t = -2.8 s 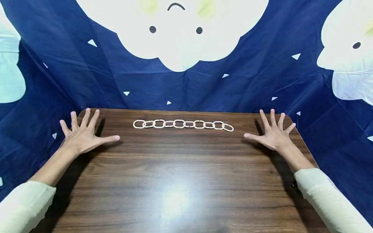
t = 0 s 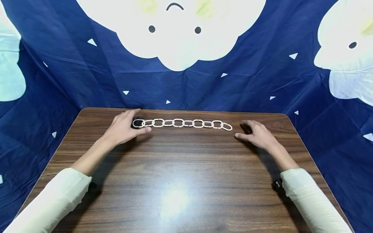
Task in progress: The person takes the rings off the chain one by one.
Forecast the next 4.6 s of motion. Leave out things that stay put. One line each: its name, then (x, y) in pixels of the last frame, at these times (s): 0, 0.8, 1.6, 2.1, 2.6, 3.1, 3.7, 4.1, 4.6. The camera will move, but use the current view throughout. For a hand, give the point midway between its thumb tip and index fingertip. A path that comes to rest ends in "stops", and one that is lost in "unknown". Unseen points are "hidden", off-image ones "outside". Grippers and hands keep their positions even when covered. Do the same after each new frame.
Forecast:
left hand: (139, 118) (161, 125) (184, 129) (194, 130) (205, 131) (212, 132) (215, 134) (214, 136) (216, 133)
right hand: (234, 128) (230, 130) (229, 130) (228, 130) (227, 130) (226, 130) (226, 130) (225, 131) (224, 133)

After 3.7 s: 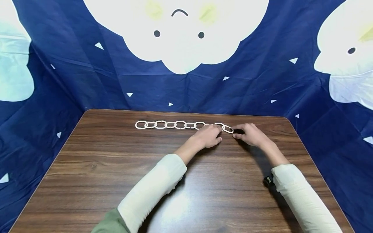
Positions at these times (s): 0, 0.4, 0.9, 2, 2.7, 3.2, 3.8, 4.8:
white oval plastic ring: (228, 129) (228, 129) (227, 132) (220, 132) (213, 130) (211, 128) (206, 126) (202, 119)
white oval plastic ring: (219, 126) (219, 126) (219, 128) hidden (209, 134) (206, 133) (204, 133) (201, 126)
left hand: (217, 136) (215, 138) (218, 136) (211, 136) (206, 133) (203, 128) (198, 127) (195, 119)
right hand: (228, 132) (227, 133) (225, 135) (217, 133) (212, 129) (208, 126) (202, 123) (199, 114)

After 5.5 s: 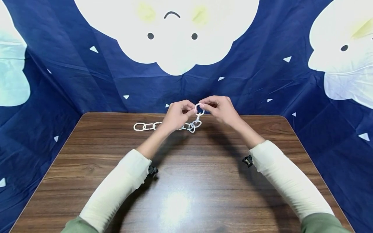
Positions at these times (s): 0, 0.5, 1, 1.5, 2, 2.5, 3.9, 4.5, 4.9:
white oval plastic ring: (199, 109) (201, 107) (200, 107) (200, 109) (200, 111) (203, 115) (202, 122) (203, 123) (204, 126)
right hand: (195, 104) (194, 103) (193, 103) (194, 105) (198, 110) (201, 112) (198, 118) (199, 119) (199, 122)

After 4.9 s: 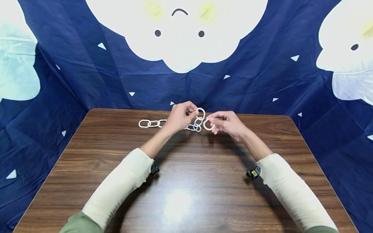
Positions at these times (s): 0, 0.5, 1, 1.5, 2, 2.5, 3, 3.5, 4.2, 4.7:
white oval plastic ring: (209, 124) (216, 125) (228, 124) (239, 122) (245, 119) (246, 118) (245, 118) (245, 118) hidden hidden
right hand: (204, 120) (214, 121) (227, 123) (237, 125) (243, 121) (243, 121) (243, 121) (240, 118) (225, 111) (214, 107)

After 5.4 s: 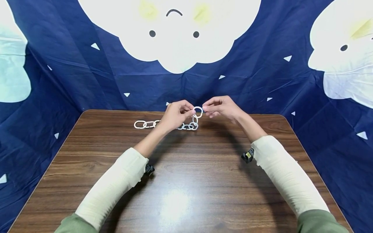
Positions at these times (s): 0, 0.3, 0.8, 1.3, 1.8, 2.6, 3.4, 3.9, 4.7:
white oval plastic ring: (198, 112) (198, 112) (198, 112) (198, 112) (198, 113) (200, 112) (202, 115) (204, 116) (203, 120)
right hand: (199, 108) (196, 108) (193, 107) (194, 107) (193, 108) (199, 109) (201, 114) (200, 112) (197, 118)

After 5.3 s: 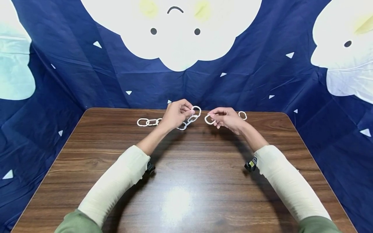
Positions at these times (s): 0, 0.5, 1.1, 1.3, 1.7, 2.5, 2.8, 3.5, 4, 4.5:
white oval plastic ring: (210, 119) (217, 124) (227, 126) (232, 127) (240, 126) (253, 120) (253, 119) (251, 116) stops
right hand: (205, 116) (213, 120) (226, 126) (231, 127) (240, 129) (251, 123) (251, 121) (249, 120) stops

